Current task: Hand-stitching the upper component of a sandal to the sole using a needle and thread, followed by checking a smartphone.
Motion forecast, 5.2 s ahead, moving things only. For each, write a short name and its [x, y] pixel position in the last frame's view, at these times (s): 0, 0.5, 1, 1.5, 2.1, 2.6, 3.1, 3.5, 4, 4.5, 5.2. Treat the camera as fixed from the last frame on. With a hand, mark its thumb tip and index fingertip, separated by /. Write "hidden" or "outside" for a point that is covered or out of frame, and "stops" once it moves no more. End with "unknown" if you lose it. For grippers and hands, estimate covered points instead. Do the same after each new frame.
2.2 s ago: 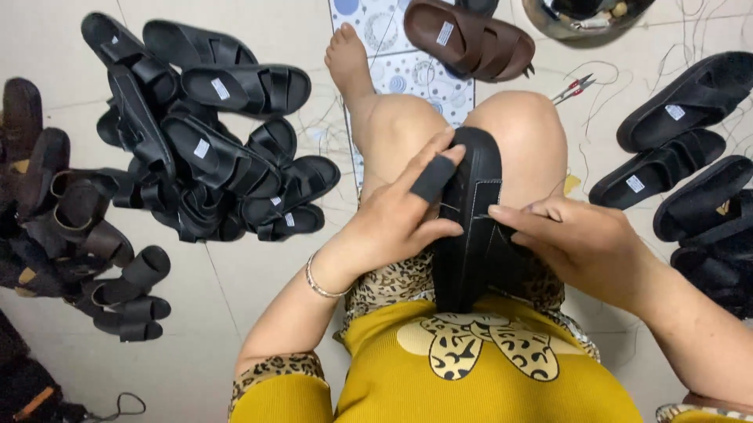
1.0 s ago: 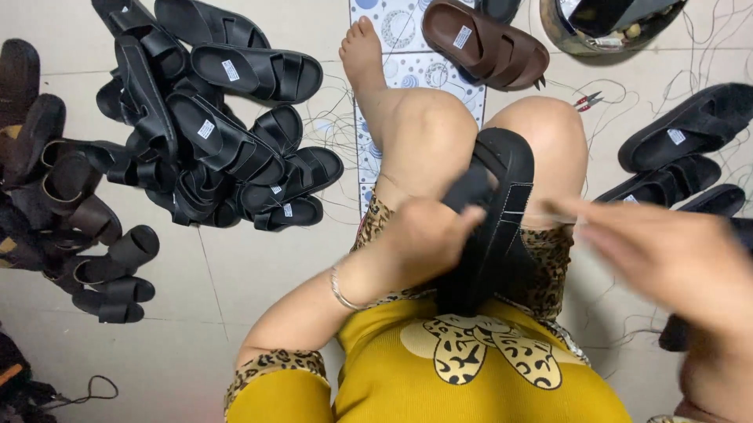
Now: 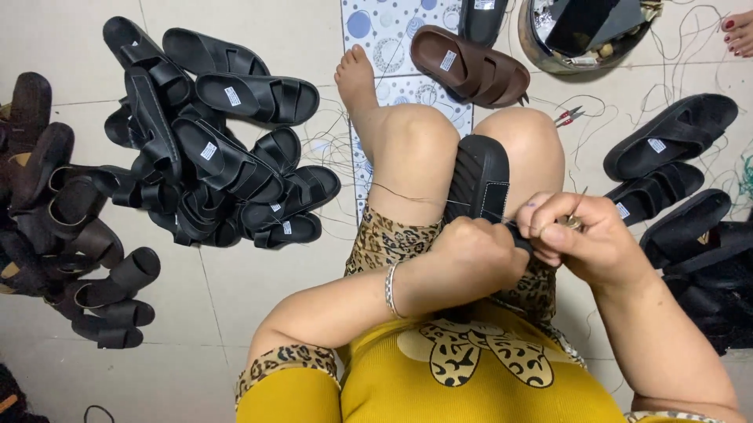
black sandal with white stitching: [476, 211] [476, 211] [476, 211] [476, 211] [467, 218] [464, 221] [468, 213] stops
wooden-handled stitching awl: [569, 224] [543, 228] [520, 231] [634, 165] [531, 213] [505, 204] [523, 207] [595, 218] [575, 199] hidden hidden
dark sewing thread: [424, 201] [518, 207] [487, 219] [530, 184] [389, 176] [389, 176] [409, 169] [523, 212] [422, 185] [510, 182] [467, 170]
left hand: [489, 243]/[489, 266] [432, 206]/[401, 211] [470, 87]/[474, 68] [313, 50]/[300, 69] [463, 234]/[464, 141] [467, 228]/[465, 140] [452, 219]/[466, 210] [432, 187]/[429, 164] [477, 226]/[476, 251] [455, 205]/[449, 174] [459, 20]/[481, 31]
right hand: [549, 230]/[536, 232] [685, 118]/[670, 128] [519, 240]/[512, 243] [594, 167]/[612, 133] [531, 228]/[496, 204] [497, 210]/[492, 184] [511, 213]/[513, 177] [605, 231]/[582, 209] [543, 194]/[542, 207] [556, 162]/[561, 173] [566, 198]/[538, 241]

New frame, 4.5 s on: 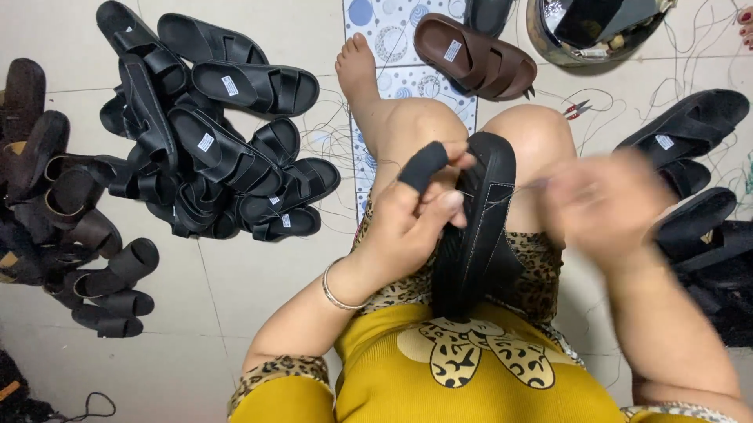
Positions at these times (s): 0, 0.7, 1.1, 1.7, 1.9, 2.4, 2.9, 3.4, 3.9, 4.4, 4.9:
wooden-handled stitching awl: hidden hidden [642, 162] [546, 207] [552, 207] [529, 201] [739, 181] [550, 206] [517, 192] [533, 205] [533, 205]
black smartphone: [586, 18] [586, 18] [586, 18] [586, 18] [586, 18] [586, 18] [586, 18] [586, 18] [586, 18] [586, 18] outside
dark sewing thread: [518, 188] [474, 176] [427, 169] [558, 164] [558, 164] [477, 195] [544, 203] [393, 190] [388, 199] [463, 204] [447, 205]
left hand: [461, 212]/[456, 179] [473, 19]/[495, 30] [330, 76]/[324, 71] [472, 229]/[484, 144] [477, 228]/[486, 146] [450, 221]/[455, 209] [434, 174]/[429, 150] [473, 231]/[433, 246] [475, 233]/[432, 244] [435, 188]/[438, 206] [423, 186]/[431, 203]
right hand: [565, 169]/[571, 180] [577, 211]/[545, 251] [610, 172]/[622, 125] [554, 230]/[510, 201] [554, 230]/[510, 199] [511, 208]/[521, 181] [712, 195]/[687, 155] [532, 220]/[511, 202] [506, 205]/[504, 175] [634, 17]/[631, 17] outside

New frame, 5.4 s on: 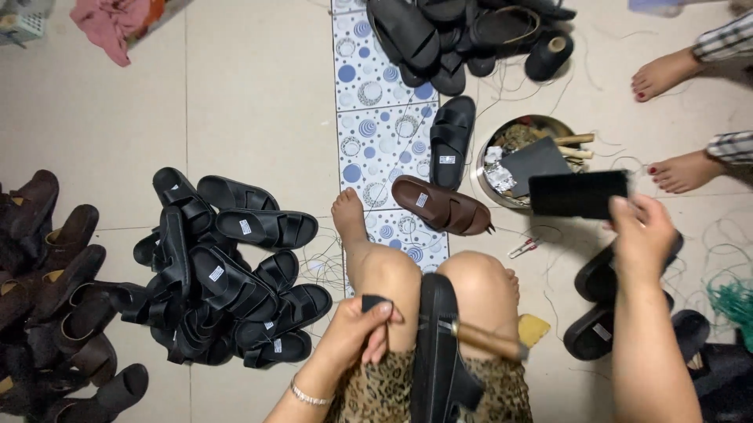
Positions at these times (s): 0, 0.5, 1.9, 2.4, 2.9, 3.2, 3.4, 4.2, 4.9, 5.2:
black sandal with white stitching: [441, 352] [431, 388] [420, 391] stops
black smartphone: [578, 194] [630, 412] [524, 383] [535, 393] [519, 370] stops
dark sewing thread: [406, 320] hidden [366, 324] stops
left hand: [393, 308]/[401, 324] [406, 415]/[395, 386] outside outside outside outside outside outside outside outside
right hand: [620, 201]/[627, 199] outside/[739, 406] outside/[571, 414] outside/[573, 419] outside/[564, 409] outside/[566, 412] outside/[572, 421] outside/[569, 415] outside/[567, 401] outside/[567, 401]

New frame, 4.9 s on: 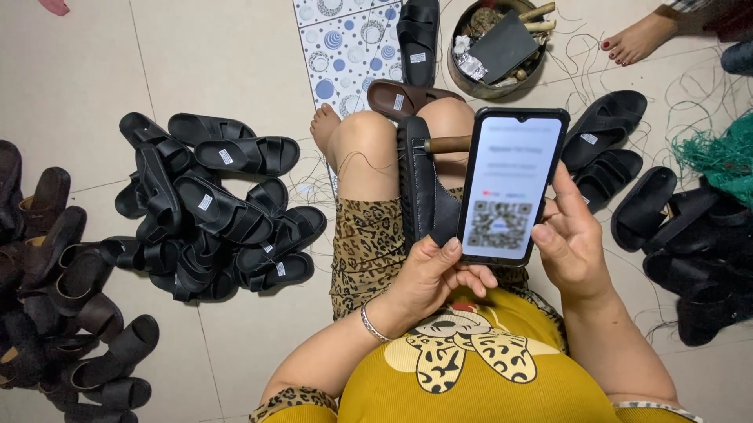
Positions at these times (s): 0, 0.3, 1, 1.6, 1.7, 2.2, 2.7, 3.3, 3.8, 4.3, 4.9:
left hand: [459, 245]/[469, 243] [459, 243]/[470, 243] [456, 242]/[471, 239] [456, 242]/[464, 220] [457, 242]/[470, 228] [457, 242]/[476, 234] [456, 243]/[468, 224] [458, 243]/[468, 228] [457, 243]/[468, 228] [463, 244]/[477, 239] [465, 243]/[479, 240]
right hand: [540, 227]/[555, 155] [540, 229]/[556, 158] [513, 251]/[546, 155] [515, 249]/[544, 162] [520, 244]/[546, 158] [527, 230]/[550, 154] [521, 226]/[547, 152] [517, 223]/[546, 154] [517, 222]/[545, 154] [539, 202]/[547, 157] [533, 206]/[546, 158]

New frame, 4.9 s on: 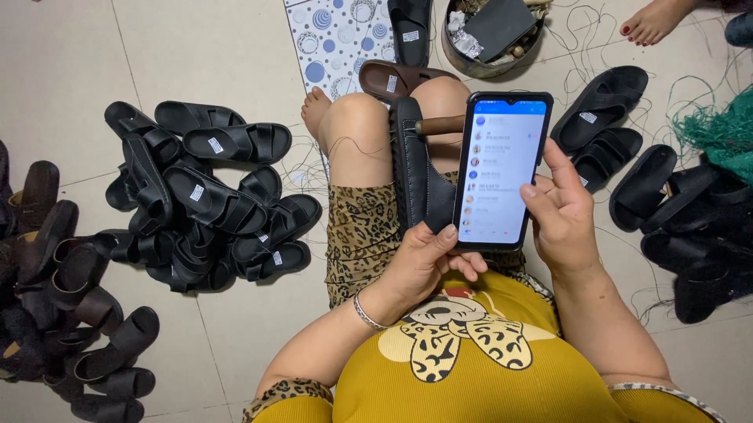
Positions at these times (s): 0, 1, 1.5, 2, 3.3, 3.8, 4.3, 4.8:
left hand: [457, 228]/[472, 225] [459, 225]/[473, 223] [461, 226]/[473, 224] [460, 227]/[474, 226] [460, 225]/[474, 224] [460, 225]/[473, 226] [459, 225]/[472, 229] [461, 234]/[477, 240]
right hand: [527, 188]/[541, 138] [521, 194]/[540, 134] [527, 188]/[541, 135] [532, 188]/[543, 137] [521, 193]/[538, 136] [515, 199]/[538, 135] [509, 194]/[540, 131] [566, 134]/[571, 110]

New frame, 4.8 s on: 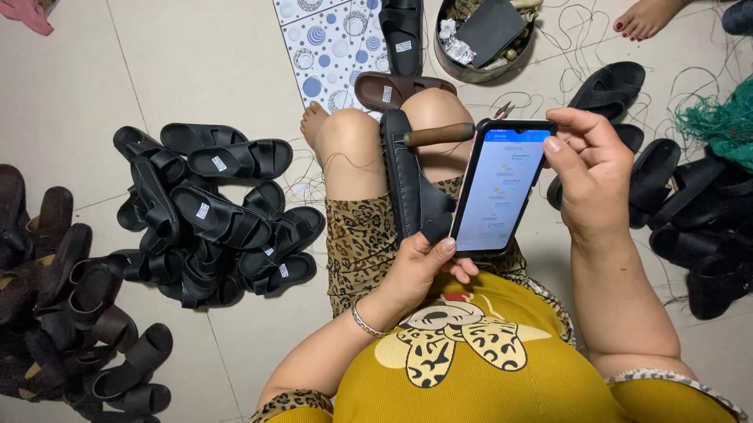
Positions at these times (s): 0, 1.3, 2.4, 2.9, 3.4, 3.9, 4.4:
wooden-handled stitching awl: [440, 135] [440, 135] [440, 135] [440, 135] [419, 138] [433, 140] [471, 120]
black smartphone: [501, 188] [521, 180] [490, 27] [480, 21] stops
dark sewing thread: [351, 160] [351, 160] [378, 166] [357, 156] [330, 143] [377, 129] [425, 128]
left hand: [453, 243]/[471, 247] [459, 230]/[471, 220] [366, 175]/[383, 182] [353, 157]/[373, 180] [374, 161]/[362, 170] [371, 142]/[378, 142] [381, 149]/[376, 122]
right hand: [549, 140]/[554, 116] [593, 109]/[568, 119] outside [496, 7]/[488, 4] [416, 136]/[428, 137] [428, 145]/[425, 128] [465, 132]/[445, 113]

